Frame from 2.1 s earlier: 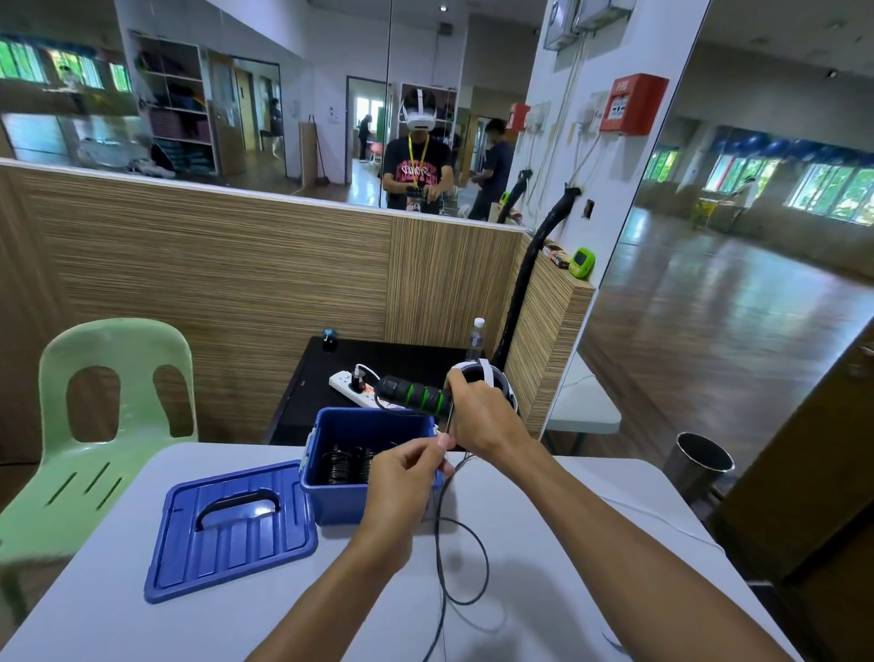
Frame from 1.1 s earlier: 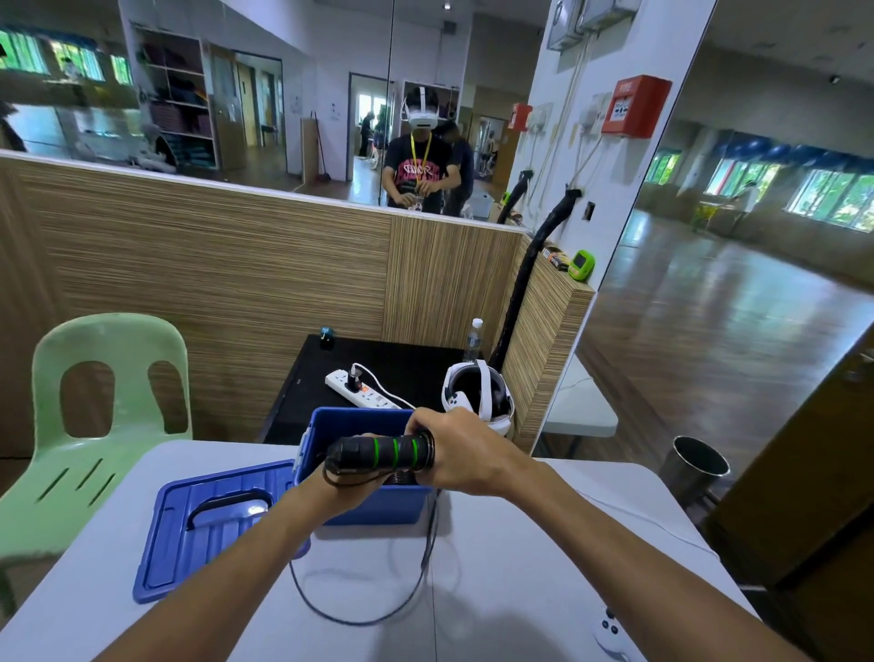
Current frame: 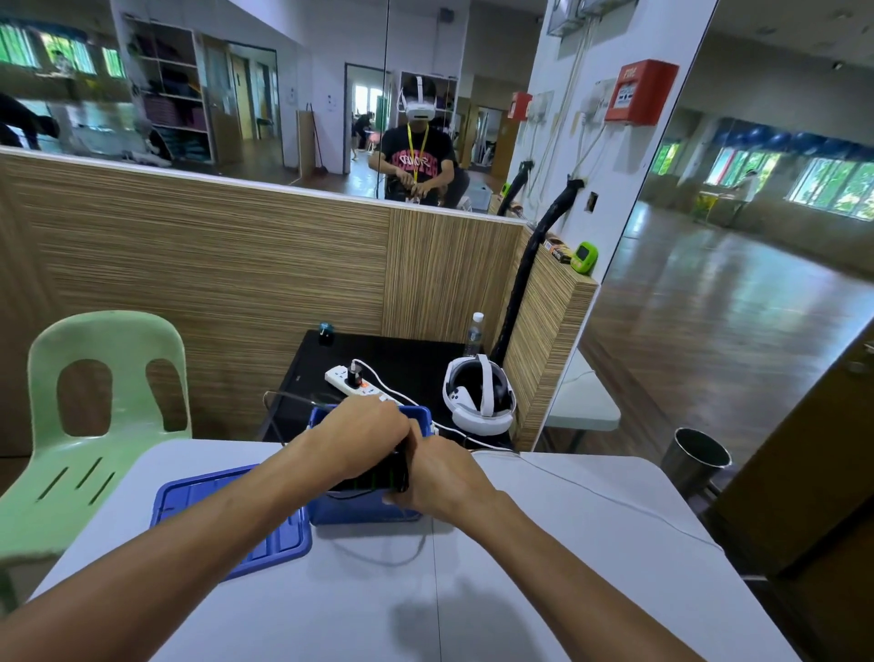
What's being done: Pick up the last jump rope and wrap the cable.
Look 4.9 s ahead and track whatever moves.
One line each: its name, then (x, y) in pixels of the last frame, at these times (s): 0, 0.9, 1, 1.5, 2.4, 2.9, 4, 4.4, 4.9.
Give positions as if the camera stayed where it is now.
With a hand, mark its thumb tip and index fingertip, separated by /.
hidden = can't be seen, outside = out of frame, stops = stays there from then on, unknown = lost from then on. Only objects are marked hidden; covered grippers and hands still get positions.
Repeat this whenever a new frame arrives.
black jump rope with green-striped handles: (393, 474) (421, 383) (423, 381) (431, 388) (411, 452) (410, 464) (418, 401) (418, 411) (410, 404)
left hand: (385, 428)/(386, 429) (430, 385)/(453, 435) (437, 390)/(455, 432) (441, 406)/(442, 437) (398, 436)/(398, 443) (396, 403)/(397, 401) (421, 417)/(412, 442) (412, 427)/(422, 448) (413, 417)/(421, 453)
right hand: (387, 491)/(402, 440) (449, 386)/(430, 345) (449, 390)/(432, 345) (445, 402)/(448, 377) (396, 481)/(419, 437) (390, 489)/(428, 438) (414, 415)/(421, 362) (411, 427)/(423, 384) (418, 413)/(428, 387)

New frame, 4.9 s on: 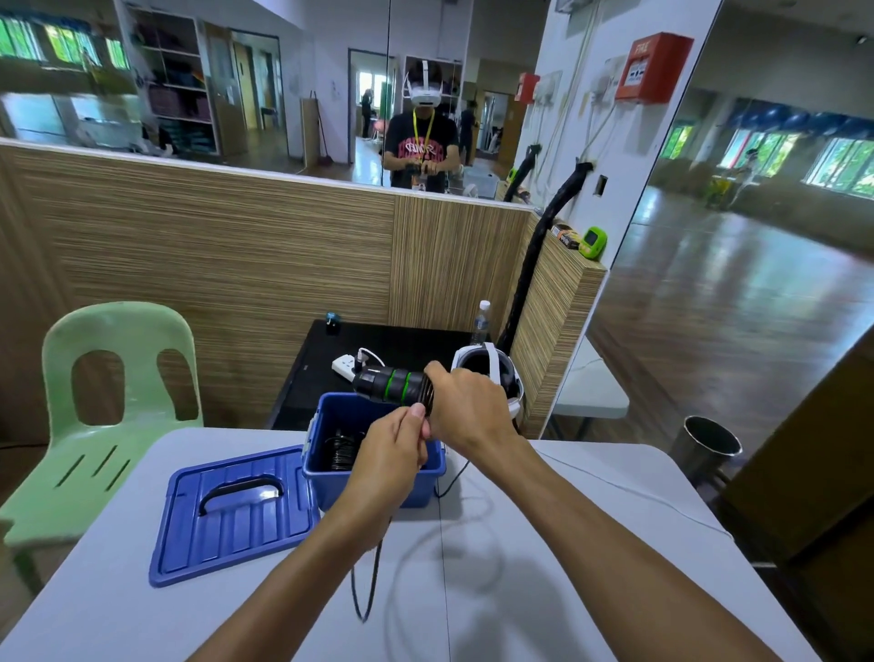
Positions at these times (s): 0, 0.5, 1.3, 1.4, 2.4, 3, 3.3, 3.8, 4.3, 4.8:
black jump rope with green-striped handles: (415, 390) (403, 412) (407, 447) (415, 440) (415, 396) (421, 394) (439, 388) (417, 424) (421, 466) (413, 479)
left hand: (418, 403)/(427, 439) (393, 440)/(393, 473) (401, 400)/(391, 396) (387, 404)/(392, 393) (393, 373)/(405, 423) (423, 402)/(432, 437) (421, 447)/(416, 485) (392, 450)/(397, 471) (398, 427)/(402, 419) (394, 431)/(383, 434)
right hand: (424, 399)/(434, 374) (402, 431)/(410, 398) (406, 462)/(419, 422) (408, 456)/(424, 416) (421, 422)/(420, 365) (422, 408)/(438, 371) (433, 405)/(448, 364) (391, 455)/(409, 412) (408, 492)/(422, 451) (394, 499)/(416, 454)

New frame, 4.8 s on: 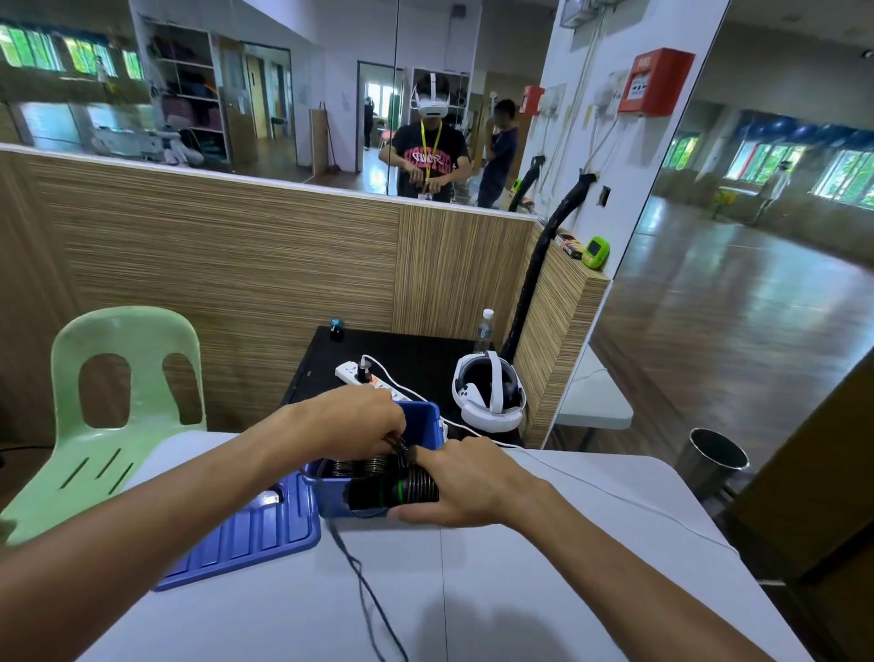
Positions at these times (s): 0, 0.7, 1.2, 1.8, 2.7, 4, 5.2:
black jump rope with green-striped handles: (412, 487) (424, 419) (421, 406) (427, 424) (429, 473) (423, 405) (417, 413)
left hand: (394, 439)/(383, 442) (418, 426)/(415, 416) (421, 418)/(426, 447) (404, 458)/(402, 477) (405, 442)/(399, 439) (402, 425)/(410, 387) (397, 428)/(407, 449)
right hand: (392, 507)/(416, 462) (410, 427)/(411, 384) (411, 413)/(420, 365) (418, 441)/(415, 389) (409, 497)/(411, 453) (413, 416)/(425, 369) (401, 419)/(419, 371)

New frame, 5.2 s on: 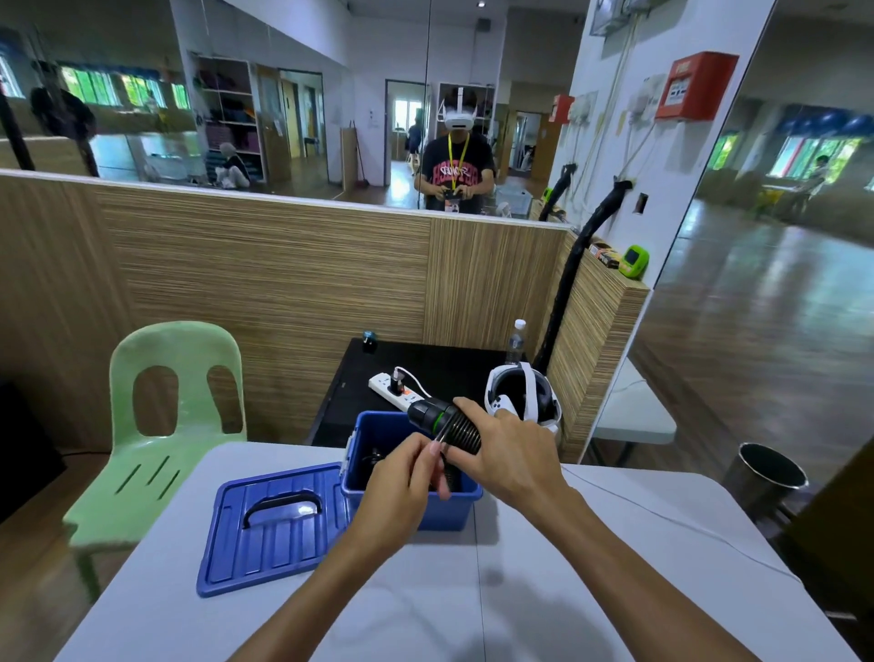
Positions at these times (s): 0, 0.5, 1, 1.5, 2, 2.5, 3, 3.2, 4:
black jump rope with green-striped handles: (456, 429) (456, 450) (453, 480) (449, 525) (444, 522) (447, 538) (434, 551) (439, 545) (464, 432)
left hand: (437, 444)/(447, 466) (440, 480)/(441, 505) (438, 478)/(434, 476) (417, 474)/(417, 468) (436, 429)/(413, 444) (431, 471)/(422, 476) (436, 457)/(402, 475) (451, 456)/(421, 471) (441, 448)/(443, 460)
right hand: (440, 435)/(457, 386) (439, 467)/(445, 409) (431, 506)/(425, 448) (430, 551)/(432, 492) (426, 548)/(432, 484) (437, 562)/(446, 507) (424, 582)/(428, 520) (429, 575)/(441, 519) (448, 439)/(458, 385)

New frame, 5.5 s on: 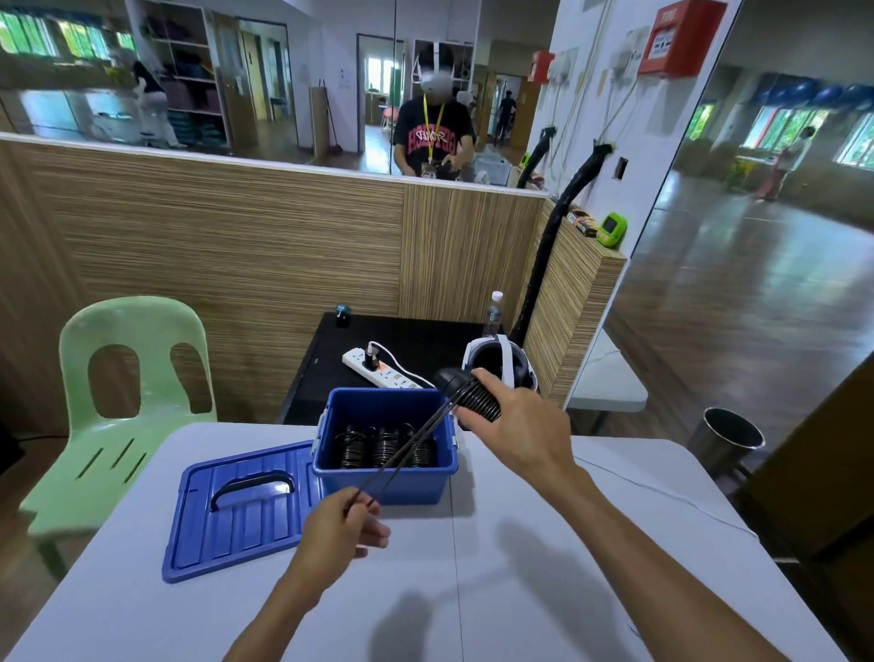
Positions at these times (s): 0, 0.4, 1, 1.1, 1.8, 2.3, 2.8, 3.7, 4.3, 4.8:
black jump rope with green-striped handles: (472, 396) (460, 403) (410, 428) (398, 455) (406, 486) (441, 420) (438, 425) (412, 445) (430, 425) (440, 424)
left hand: (360, 502)/(378, 512) (356, 506)/(364, 514) (351, 457)/(358, 469) (351, 450)/(358, 454) (427, 356)/(407, 374) (420, 421)/(397, 423) (397, 461)/(406, 446) (365, 308)/(375, 349) (413, 407)/(398, 400) (417, 420)/(407, 444)
right hand: (454, 400)/(473, 362) (442, 411)/(460, 366) (387, 456)/(386, 391) (374, 483)/(367, 413) (390, 503)/(390, 443) (415, 434)/(435, 393) (414, 433)/(419, 381) (392, 457)/(385, 400) (417, 435)/(413, 387) (423, 440)/(438, 376)

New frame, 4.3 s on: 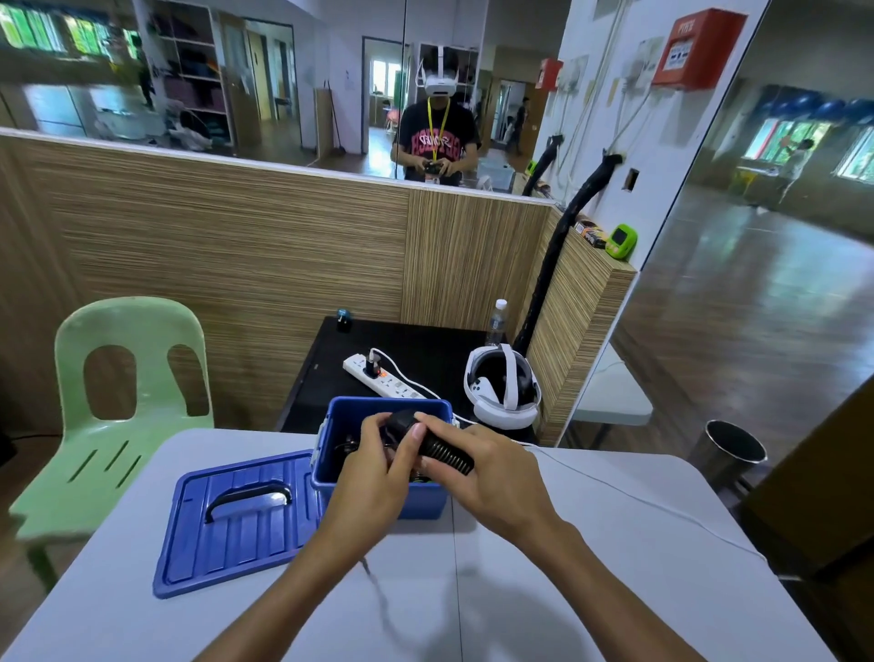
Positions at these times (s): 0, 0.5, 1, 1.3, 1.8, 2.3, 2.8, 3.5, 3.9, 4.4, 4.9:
black jump rope with green-striped handles: (437, 445) (447, 444) (444, 426) (449, 432) (454, 430) (451, 419) (453, 433) (426, 443) (433, 440) (489, 420) (488, 428)
left hand: (420, 427)/(404, 417) (424, 440)/(413, 464) (419, 443)/(421, 480) (418, 435)/(443, 471) (426, 441)/(434, 474) (421, 444)/(431, 479) (397, 456)/(380, 481) (411, 474)/(396, 483) (432, 472)/(424, 481) (461, 436)/(461, 432) (469, 437)/(455, 470)
right hand: (423, 456)/(420, 405) (429, 460)/(445, 393) (427, 439)/(439, 396) (435, 445)/(444, 400) (436, 447)/(454, 392) (433, 439)/(448, 398) (441, 454)/(433, 409) (417, 454)/(416, 398) (415, 453)/(426, 414) (471, 424)/(491, 412) (469, 448)/(488, 414)

